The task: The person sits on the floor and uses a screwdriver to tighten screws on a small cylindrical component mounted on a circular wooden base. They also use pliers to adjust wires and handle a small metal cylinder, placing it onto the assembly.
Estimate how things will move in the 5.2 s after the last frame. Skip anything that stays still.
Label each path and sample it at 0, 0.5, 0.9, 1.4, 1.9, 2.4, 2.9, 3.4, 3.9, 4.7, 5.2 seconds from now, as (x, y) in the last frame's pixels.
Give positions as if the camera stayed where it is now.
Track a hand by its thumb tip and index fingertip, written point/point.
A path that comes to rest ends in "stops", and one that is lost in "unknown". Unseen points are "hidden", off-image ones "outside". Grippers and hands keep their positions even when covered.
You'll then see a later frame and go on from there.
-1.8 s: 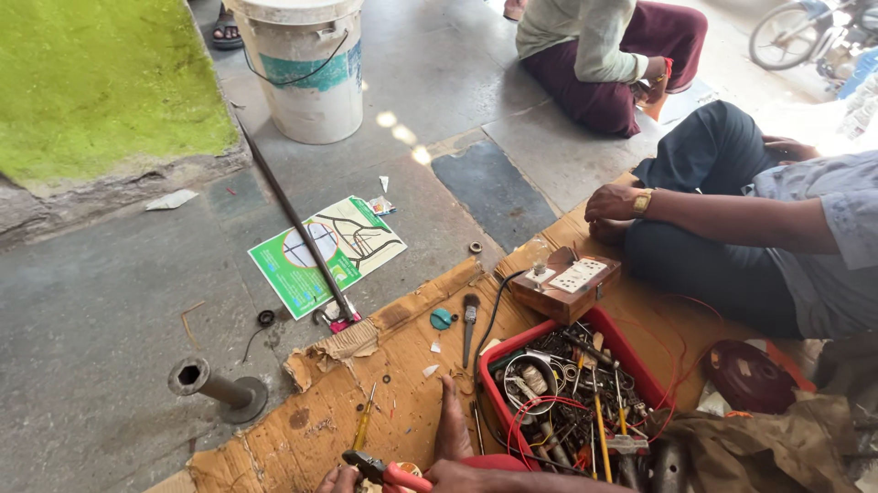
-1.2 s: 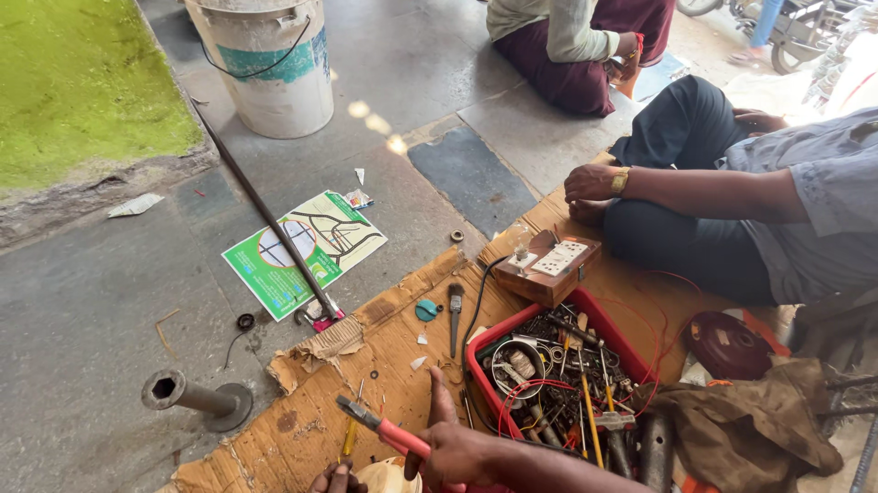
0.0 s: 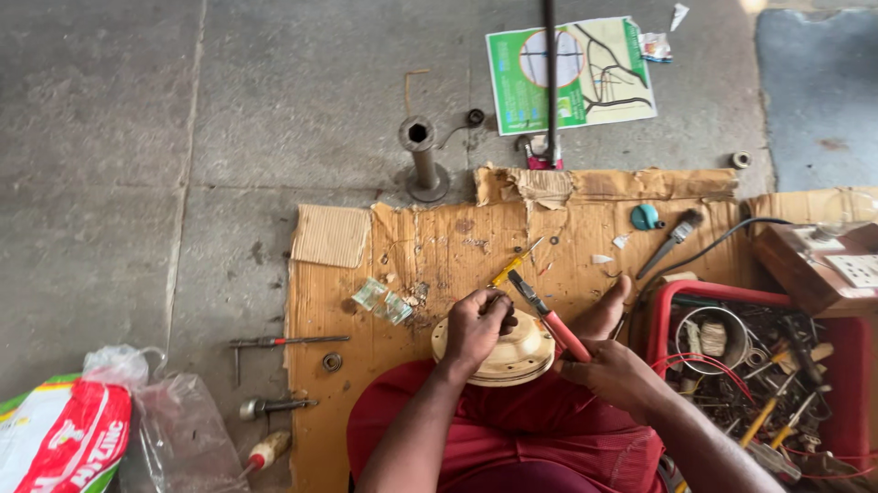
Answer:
red-handled pliers: (553, 320) (546, 325) (545, 326) (540, 338) (533, 342) (534, 342) (558, 321) (634, 290) (642, 323) (624, 336) (624, 336)
round cream fan motor housing: (499, 348) (493, 347) (495, 347) (492, 348) (490, 352) (491, 351) (496, 346) (496, 345) (497, 344) (513, 327) (511, 336)
left hand: (505, 300)/(510, 299) (505, 299)/(509, 299) (506, 299)/(510, 301) (503, 304)/(505, 306) (497, 305)/(494, 304) (496, 299)/(490, 300) (499, 297)/(498, 298) (499, 295)/(499, 299) (491, 293)/(490, 300) (496, 295)/(500, 288) (490, 298)/(487, 287)
right hand: (559, 369)/(562, 366) (570, 379)/(565, 372) (573, 384)/(568, 382) (569, 389)/(555, 383) (573, 395)/(551, 378) (573, 390)/(546, 373) (589, 382)/(555, 358) (630, 326)/(633, 329) (643, 358)/(638, 351) (545, 319)/(538, 269) (514, 310)/(520, 289)

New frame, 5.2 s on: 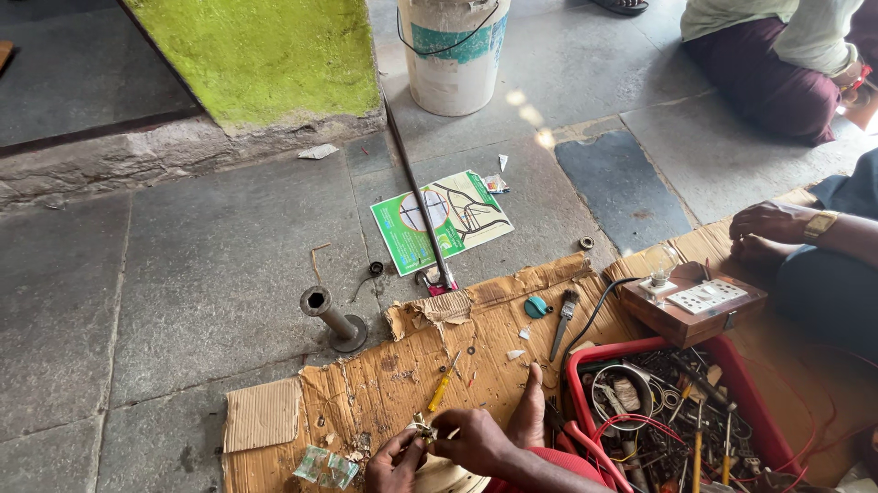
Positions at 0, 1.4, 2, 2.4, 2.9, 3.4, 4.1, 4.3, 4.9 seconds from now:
round cream fan motor housing: (446, 474) (439, 478) (436, 482) (434, 487) (430, 490) outside (430, 490) outside (444, 485)
left hand: (419, 440)/(416, 430) (403, 440)/(409, 435) (411, 448)/(415, 439) (410, 448)/(405, 436) (402, 453)/(401, 436) (402, 460)/(404, 443) (405, 446)/(409, 439) (412, 451)/(416, 434) (422, 451)/(425, 441)
right hand: (433, 444)/(435, 420) (429, 443)/(433, 446) (417, 440)/(418, 443) (417, 443)/(418, 443) (421, 454)/(420, 452) (417, 454)/(414, 457) (419, 450)/(420, 447) (420, 442)/(422, 441) (434, 439)/(425, 435)

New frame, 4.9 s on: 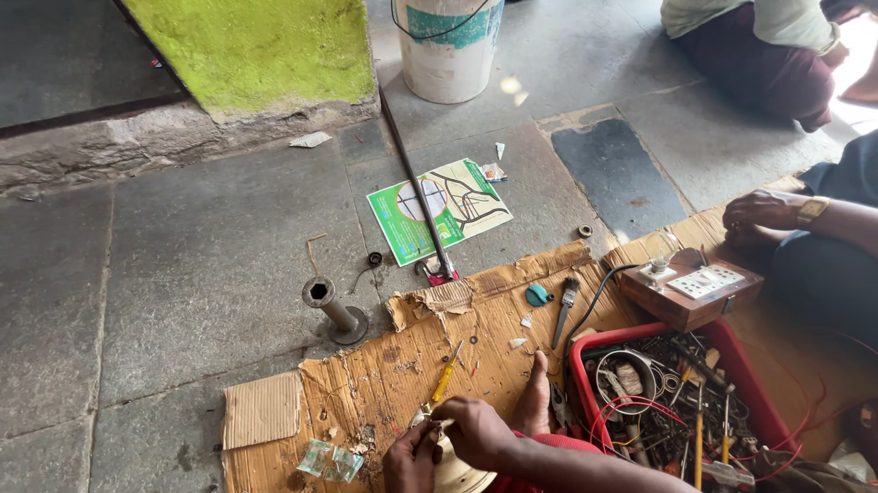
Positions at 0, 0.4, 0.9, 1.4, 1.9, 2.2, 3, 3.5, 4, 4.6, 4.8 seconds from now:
right hand: (447, 424)/(437, 420) (445, 433)/(444, 425) (446, 432)/(448, 432) (439, 429)/(447, 435) (439, 429)/(441, 423) (441, 428)/(448, 425) (441, 411)/(450, 427) (430, 415)/(438, 415) (432, 408)/(446, 428) (431, 418)/(441, 419) (432, 411)/(440, 420)

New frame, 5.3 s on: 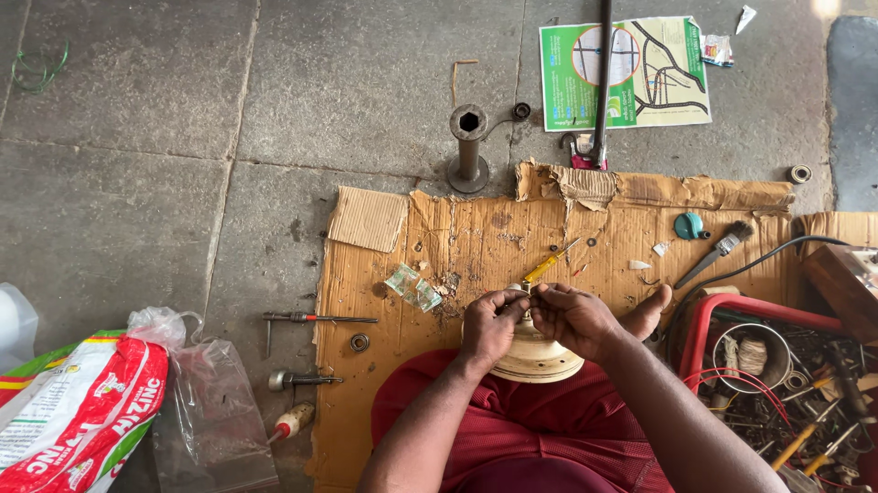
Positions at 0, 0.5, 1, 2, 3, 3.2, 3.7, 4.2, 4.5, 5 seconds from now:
round cream fan motor housing: (530, 348) (530, 350) (529, 350) (534, 333) stops
small yellow screwdriver: (546, 264) (546, 264) (546, 264) (602, 246) (597, 284) (592, 314) (567, 323) (557, 318) (549, 315) (552, 312)
left hand: (527, 304)/(529, 298) (527, 303)/(529, 301) (528, 306)/(531, 300) (528, 320)/(524, 307) (526, 308)/(520, 305) (518, 304)/(517, 307) (516, 296)/(513, 302) (517, 303)/(510, 309) stops
right hand: (547, 287)/(539, 292) (538, 295)/(534, 297) (534, 294)/(544, 300) (590, 254)/(600, 255) (622, 297)/(615, 280) (622, 323)/(616, 311) (587, 329)/(584, 315) (576, 325)/(572, 312) (571, 309)/(568, 314) (567, 317)/(575, 321)

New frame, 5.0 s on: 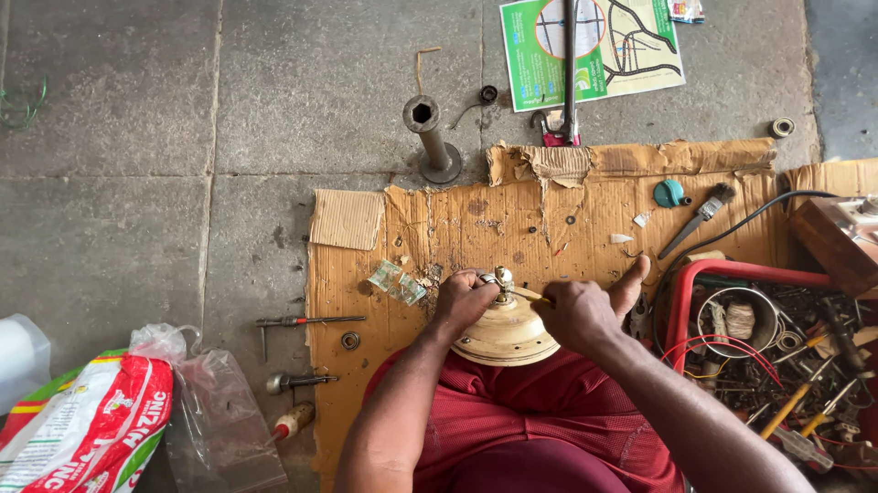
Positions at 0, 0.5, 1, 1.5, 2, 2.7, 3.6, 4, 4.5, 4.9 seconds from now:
left hand: (492, 291)/(487, 302) (494, 288)/(483, 300) (494, 290)/(486, 303) (496, 291)/(491, 301) (497, 301)/(498, 300) (505, 299)/(496, 279) (500, 296)/(498, 288) (503, 295)/(499, 287) (500, 289)/(496, 292) (501, 290)/(495, 272)
right hand: (538, 304)/(549, 307) (531, 300)/(544, 311) (530, 300)/(544, 308) (530, 300)/(543, 310) (535, 307)/(537, 293) (513, 318)/(521, 289) (531, 304)/(534, 289) (528, 291)/(541, 312) (537, 294)/(543, 294) (537, 293)/(541, 291)

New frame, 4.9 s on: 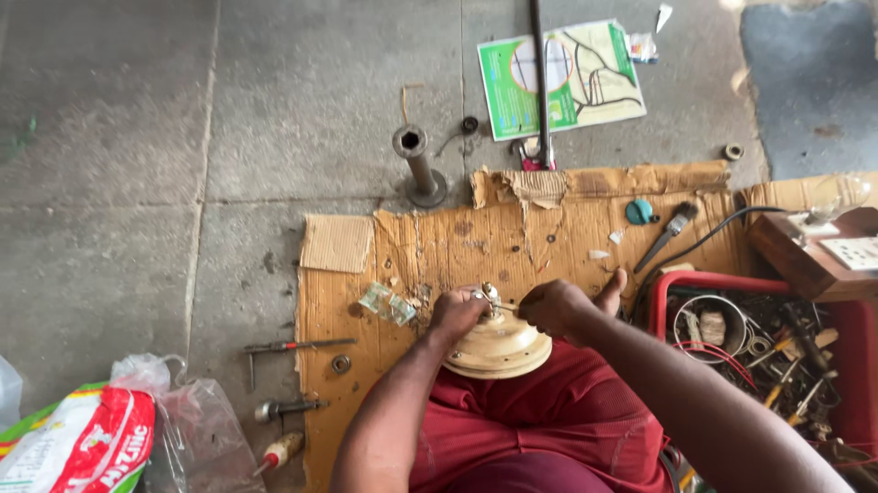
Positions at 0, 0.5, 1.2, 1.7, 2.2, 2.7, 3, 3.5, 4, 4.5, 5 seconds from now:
round cream fan motor housing: (495, 341) (495, 340) (498, 337) (491, 327) (483, 329) (485, 332) (481, 332) (477, 333) (467, 321) (500, 306) (502, 284)
small yellow screwdriver: (516, 310) (521, 305) (523, 305) (534, 292) (491, 290) (488, 287) (486, 297) (478, 295) (473, 294) (496, 269) (521, 242)
left hand: (485, 306)/(478, 289) (496, 297)/(490, 310) (496, 295)/(486, 309) (456, 283)/(457, 278) (457, 288)/(461, 282) (472, 306)/(471, 294) (462, 304)/(473, 299) (460, 291)/(468, 290) (464, 281)/(467, 279) (500, 266)/(503, 261) (501, 254)/(495, 253)
right hand: (520, 308)/(524, 305) (526, 314)/(525, 305) (528, 310)/(536, 304) (528, 311)/(538, 295) (484, 297)/(484, 279) (487, 294)/(485, 283) (479, 303)/(481, 291) (475, 301)/(476, 290) (476, 302)/(467, 291) (494, 260)/(492, 251) (497, 253)/(502, 250)

